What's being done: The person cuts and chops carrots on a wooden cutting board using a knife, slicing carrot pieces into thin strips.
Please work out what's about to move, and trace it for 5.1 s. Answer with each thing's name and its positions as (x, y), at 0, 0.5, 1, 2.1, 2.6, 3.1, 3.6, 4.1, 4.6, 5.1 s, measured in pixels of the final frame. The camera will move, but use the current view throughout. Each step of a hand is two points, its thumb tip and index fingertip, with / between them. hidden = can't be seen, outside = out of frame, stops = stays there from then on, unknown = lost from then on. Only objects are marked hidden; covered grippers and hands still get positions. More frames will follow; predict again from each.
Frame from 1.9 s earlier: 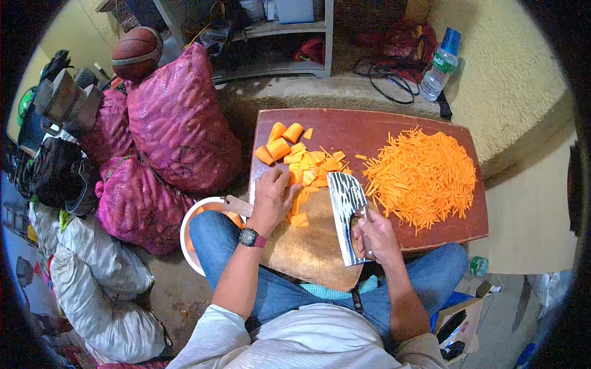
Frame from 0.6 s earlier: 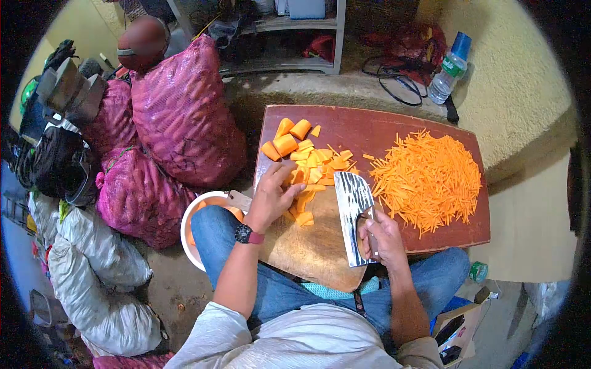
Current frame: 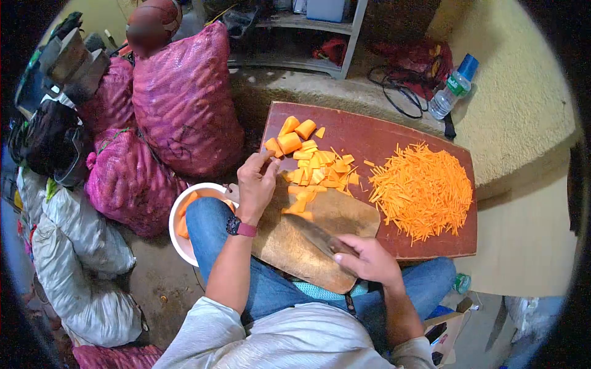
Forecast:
cleaver knife with wooden handle: (317, 236) (323, 185) (326, 209) (323, 218) (342, 214) (339, 222) (344, 220) (343, 213) stops
tapered carrot chunk: (273, 147) (273, 147) (273, 147) (275, 147) (293, 179) (317, 221) (323, 222) stops
bunch of flat carrot slices: (300, 201) (319, 161) (322, 166) stops
left hand: (275, 161)/(273, 152) (274, 163)/(270, 154) (281, 169)/(277, 158) (282, 156)/(272, 138) (307, 204)/(301, 201) (320, 225)/(314, 212) (327, 231)/(321, 219) stops
right hand: (336, 256)/(331, 240) (339, 199)/(334, 186) (340, 234)/(339, 216) (334, 245)/(336, 229) (348, 236)/(347, 222) (341, 258)/(348, 235) (346, 257)/(352, 236) (341, 249)/(353, 227) stops

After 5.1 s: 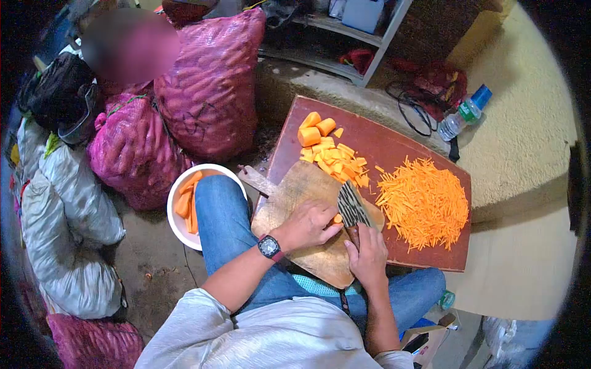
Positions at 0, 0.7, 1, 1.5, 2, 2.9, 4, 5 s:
cleaver knife with wooden handle: (353, 208) (362, 212) (355, 222) (359, 236) (364, 238) (364, 237) (346, 215) (357, 244)
left hand: (339, 226)/(333, 215) (339, 228)/(338, 216) (334, 229)/(339, 217) (331, 230)/(340, 215) (331, 225)/(342, 215) (325, 230)/(342, 215) (327, 223)/(340, 216) (331, 226)/(347, 217)
right hand: (347, 243)/(361, 223) (360, 241)/(367, 222) (363, 256)/(365, 237) (367, 266)/(369, 248) (372, 268)/(374, 248) (371, 270)/(374, 249) (351, 245)/(351, 229) (361, 275)/(363, 257)

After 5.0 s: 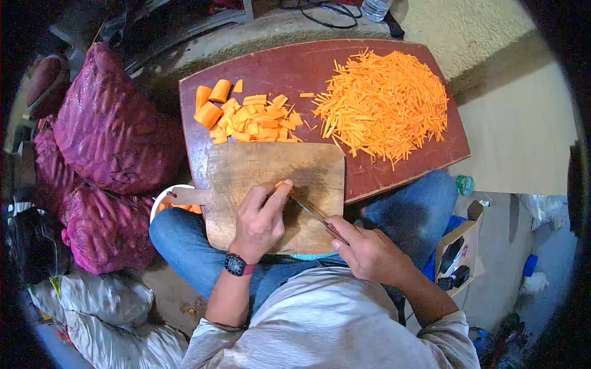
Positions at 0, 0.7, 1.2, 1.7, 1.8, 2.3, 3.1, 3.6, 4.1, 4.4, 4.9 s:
cleaver knife with wooden handle: (313, 210) (338, 204) (325, 207) (317, 205) (317, 205) (309, 198) (311, 205) (307, 202) (307, 205) (300, 197) (302, 199)
right hand: (335, 245)/(330, 221) (356, 235)/(349, 214) (345, 232)/(334, 212) (342, 234)/(332, 212) (340, 233)/(331, 211) (329, 225)/(322, 204) (338, 240)/(329, 216) (334, 235)/(325, 214) (336, 240)/(328, 215) (318, 226)/(312, 204) (331, 233)/(321, 211)

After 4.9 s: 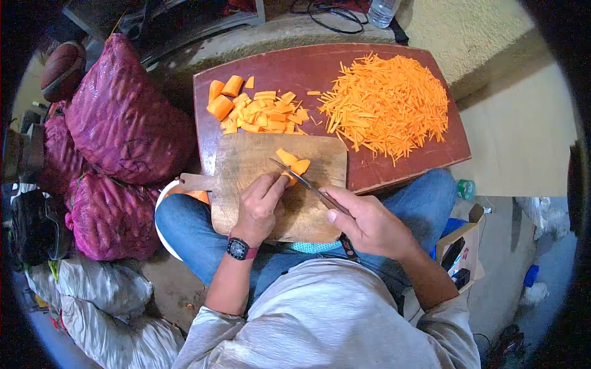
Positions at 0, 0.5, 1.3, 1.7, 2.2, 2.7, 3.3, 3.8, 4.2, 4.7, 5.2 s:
cleaver knife with wooden handle: (306, 182) (298, 180) (299, 180) (297, 179) (296, 180) (295, 178) (293, 179) (293, 176) (295, 183) (295, 178) (297, 184)
right hand: (332, 214)/(323, 195) (322, 212)/(314, 193) (323, 213)/(316, 191) (316, 208)/(310, 189) (320, 212)/(314, 192) (313, 204)/(312, 190) (316, 207)/(310, 192) (322, 206)/(315, 189) (315, 208)/(313, 194) (322, 207)/(315, 192) (320, 215)/(316, 197)

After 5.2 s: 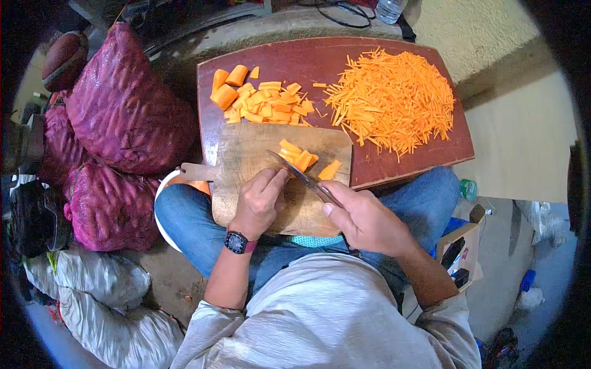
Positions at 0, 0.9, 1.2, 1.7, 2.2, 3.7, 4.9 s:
cleaver knife with wooden handle: (302, 176) (298, 171) (300, 173) (299, 171) (298, 181) (309, 163) (320, 189)
tapered carrot chunk: (289, 173) (290, 174) (289, 174) (290, 174) hidden hidden (277, 169)
left hand: (278, 190)/(285, 171) (277, 187)/(282, 171) (276, 189)/(283, 171) (279, 184)/(284, 172) (273, 185)/(281, 173) (290, 167)/(289, 163) (276, 175)/(273, 156)
right hand: (324, 208)/(321, 190) (322, 201)/(318, 188) (321, 204)/(318, 190) (323, 203)/(319, 190) (318, 205)/(314, 194) (332, 174)/(318, 169) (343, 216)/(332, 201)

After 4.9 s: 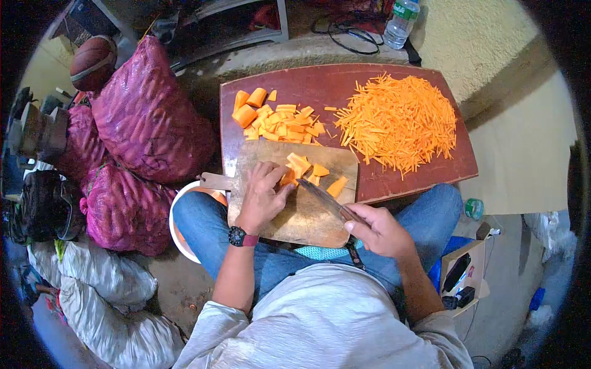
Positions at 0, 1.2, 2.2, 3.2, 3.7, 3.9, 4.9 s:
cleaver knife with wooden handle: (327, 199) (323, 208) (313, 214) (310, 212) (310, 212) (305, 210) (310, 206)
tapered carrot chunk: (289, 182) (287, 195) stops
left hand: (288, 187)/(286, 170) (281, 195)/(279, 189) (282, 205)/(277, 193) (282, 205)/(279, 195) (280, 205)/(278, 196) (280, 205)/(278, 196) (285, 203)/(281, 192)
right hand: (347, 223)/(338, 211) (336, 233)/(334, 216) (331, 240)/(323, 225) (329, 242)/(326, 226) (330, 239)/(324, 223) (328, 240)/(324, 223) (331, 231)/(322, 216)

